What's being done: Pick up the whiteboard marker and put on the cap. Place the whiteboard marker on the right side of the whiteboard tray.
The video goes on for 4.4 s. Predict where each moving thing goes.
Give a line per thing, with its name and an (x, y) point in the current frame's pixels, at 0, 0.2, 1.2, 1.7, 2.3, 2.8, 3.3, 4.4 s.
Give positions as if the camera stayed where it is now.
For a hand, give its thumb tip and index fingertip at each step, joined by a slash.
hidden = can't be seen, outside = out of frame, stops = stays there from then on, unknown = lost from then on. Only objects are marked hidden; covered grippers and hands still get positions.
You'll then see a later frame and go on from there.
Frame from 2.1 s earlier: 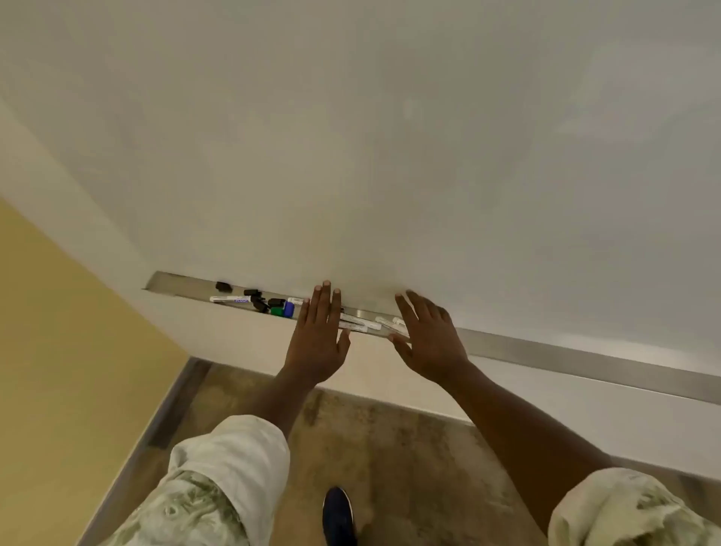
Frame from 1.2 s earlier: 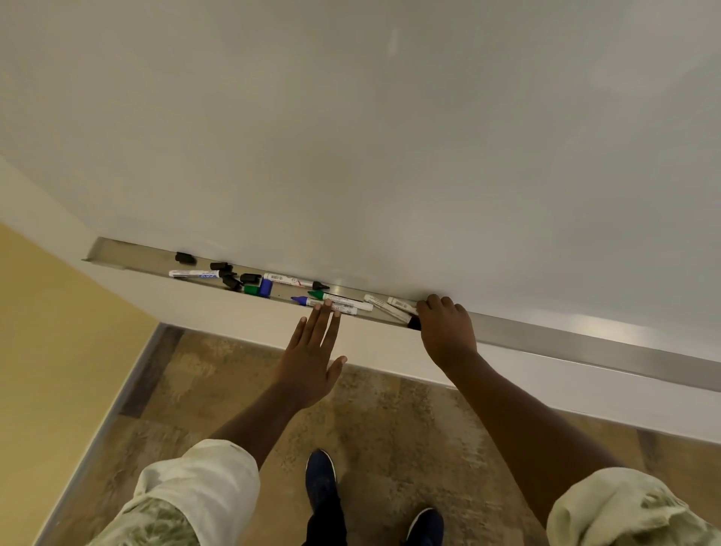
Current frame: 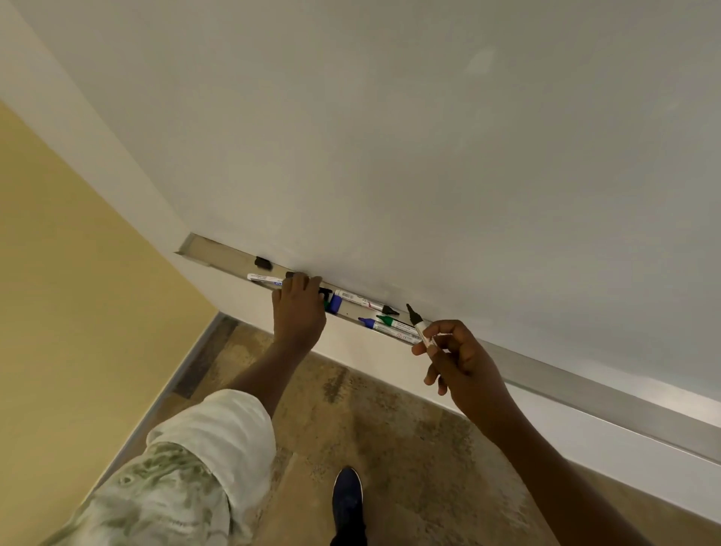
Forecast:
black whiteboard marker: (426, 335) (413, 329) (422, 317) (456, 336) (468, 350) (471, 360) (566, 387) (607, 402)
black marker cap: hidden hidden (360, 287) (421, 313) (449, 331) (469, 341) (605, 365) (689, 433)
left hand: (315, 298)/(315, 288) (313, 295)/(315, 290) (358, 294)/(358, 284) (402, 305)/(416, 295) (435, 304)/(532, 350) (456, 312)/(511, 357) (471, 393)/(455, 344) (463, 404)/(453, 350)
right hand: (431, 348)/(427, 336) (422, 345)/(424, 331) (428, 332)/(421, 302) (456, 347)/(448, 320) (474, 360)/(465, 352) (473, 366)/(465, 347) (581, 376)/(580, 375) (578, 431)/(601, 394)

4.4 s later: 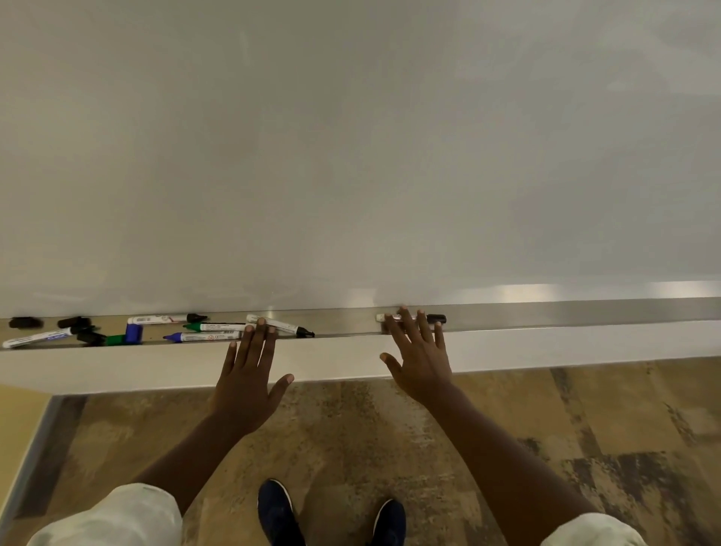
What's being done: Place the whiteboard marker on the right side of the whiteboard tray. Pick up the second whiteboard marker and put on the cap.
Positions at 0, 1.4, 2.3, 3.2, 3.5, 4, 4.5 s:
black whiteboard marker: (406, 319) (448, 328) stops
black marker cap: (436, 319) (490, 325) stops
black whiteboard marker: (281, 326) (273, 326) (226, 314) (187, 330) (175, 329) (162, 321) (184, 328)
black marker cap: (91, 338) (91, 338) (91, 338) (97, 328) (89, 302) (129, 294) (162, 305)
left hand: (289, 374)/(269, 330) (258, 376)/(237, 335) (90, 337)/(80, 338) (96, 331)/(92, 322) (100, 305)/(95, 299) (126, 294)/(132, 290) (151, 287)/(169, 292)
right hand: (385, 352)/(393, 315) (295, 334)/(294, 321) (233, 323)/(232, 311) (218, 339)/(211, 330) (207, 340)/(202, 322) (196, 328)/(183, 310) (202, 326)/(205, 325)

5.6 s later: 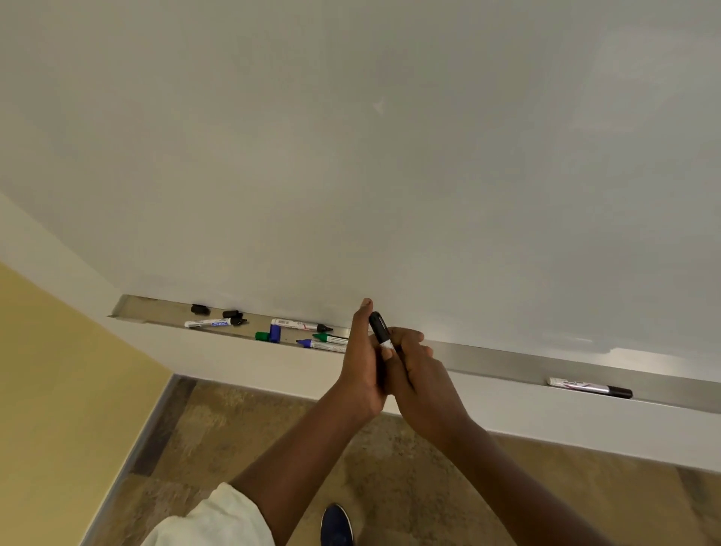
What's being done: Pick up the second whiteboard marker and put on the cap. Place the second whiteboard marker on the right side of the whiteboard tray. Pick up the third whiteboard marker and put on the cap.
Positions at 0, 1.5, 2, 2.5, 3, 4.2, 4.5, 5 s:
black whiteboard marker: (388, 346) (572, 371) (566, 377) (582, 378) stops
black marker cap: (379, 326) (620, 375) (627, 383) stops
black whiteboard marker: (300, 325) (300, 325) (300, 325) (300, 325) (300, 325) (282, 309) (305, 339) (333, 325)
black marker cap: (232, 314) (232, 314) (232, 314) (232, 314) (232, 314) (245, 316) (254, 317) (275, 322)
left hand: (375, 304)/(416, 342) (406, 416)/(403, 358) (411, 413)/(405, 356) (357, 406)/(343, 362) (270, 358)/(253, 335) (232, 323)/(230, 322) (244, 321)/(238, 320) (267, 319)/(267, 332)
right hand: (389, 350)/(380, 342) (612, 369)/(612, 380) (572, 370)/(575, 377) (416, 360)/(418, 362) (322, 336)/(318, 322) (293, 321)/(298, 310) (311, 327)/(299, 320) (335, 338)/(322, 314)

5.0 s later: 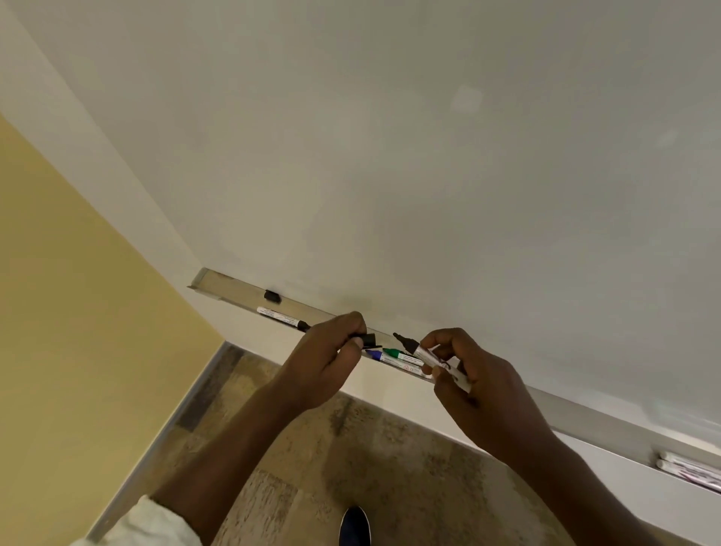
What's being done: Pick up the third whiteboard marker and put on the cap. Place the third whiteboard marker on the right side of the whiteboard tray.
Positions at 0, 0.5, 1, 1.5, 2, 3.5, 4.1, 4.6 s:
black whiteboard marker: (434, 360) (495, 396) (542, 428) (524, 429) (524, 422) (592, 436) (608, 444) (608, 444)
black marker cap: (366, 340) (436, 370) (494, 393) (489, 401) (493, 392) hidden (650, 459) (650, 459)
left hand: (360, 337)/(357, 351) (426, 366)/(421, 377) (478, 370)/(517, 388) (493, 380)/(594, 438) (510, 375)/(575, 430) (489, 466)/(484, 417) (490, 464)/(483, 418) (473, 441)/(468, 407)
right hand: (435, 376)/(426, 347) (507, 415)/(487, 384) (541, 440)/(532, 437) (533, 448)/(530, 451) (533, 437)/(522, 430) (624, 453)/(617, 432) (566, 467)/(584, 431) (521, 435)/(536, 398)

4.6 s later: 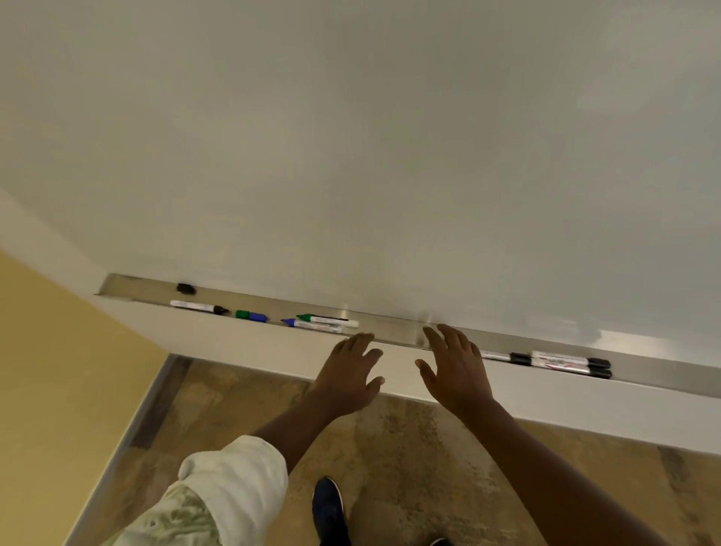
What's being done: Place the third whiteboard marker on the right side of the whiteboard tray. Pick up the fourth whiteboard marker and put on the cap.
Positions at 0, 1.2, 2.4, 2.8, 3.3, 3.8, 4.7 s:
black whiteboard marker with blue lettering: (198, 306) (206, 308) (260, 297) (268, 304) (285, 307) (333, 318) (355, 328)
black marker cap: (186, 288) (186, 288) (187, 290) (191, 289) (242, 286) (296, 289) (327, 308)
left hand: (378, 376)/(374, 350) (196, 319)/(203, 306) (190, 294)/(181, 292) (184, 292)/(182, 294) (227, 285)/(233, 282) (277, 286)/(289, 279) (321, 283)/(379, 329)
right hand: (416, 361)/(425, 329) (277, 333)/(278, 317) (259, 316)/(268, 310) (267, 323)/(275, 312) (295, 326)/(291, 314) (345, 337)/(339, 325) (357, 336)/(350, 323)

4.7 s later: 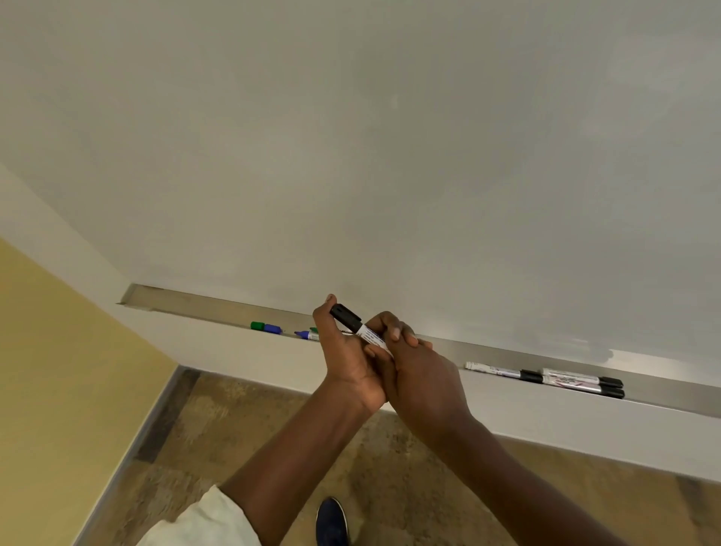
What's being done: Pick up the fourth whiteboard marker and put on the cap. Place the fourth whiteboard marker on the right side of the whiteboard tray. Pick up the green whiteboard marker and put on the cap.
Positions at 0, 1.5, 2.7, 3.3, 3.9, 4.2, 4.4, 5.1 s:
black whiteboard marker with blue lettering: (373, 338) (495, 361) (499, 364) stops
black marker cap: (346, 317) (514, 364) (535, 369) stops
green whiteboard marker: (317, 324) (317, 324) (317, 324) (317, 324) (329, 324) (336, 323) (338, 327) (337, 333)
left hand: (342, 294)/(397, 338) (484, 360)/(494, 353) (461, 373)/(471, 352) (283, 352)/(281, 330) (264, 330)/(273, 327) (270, 329)/(275, 328) (276, 328)/(282, 328) (254, 328)/(256, 326)
right hand: (375, 345)/(367, 333) (503, 428)/(527, 384) (489, 414)/(505, 377) (362, 355)/(356, 330) (371, 354)/(366, 344) (371, 354)/(369, 340) (373, 354)/(371, 342) (371, 356)/(369, 347)

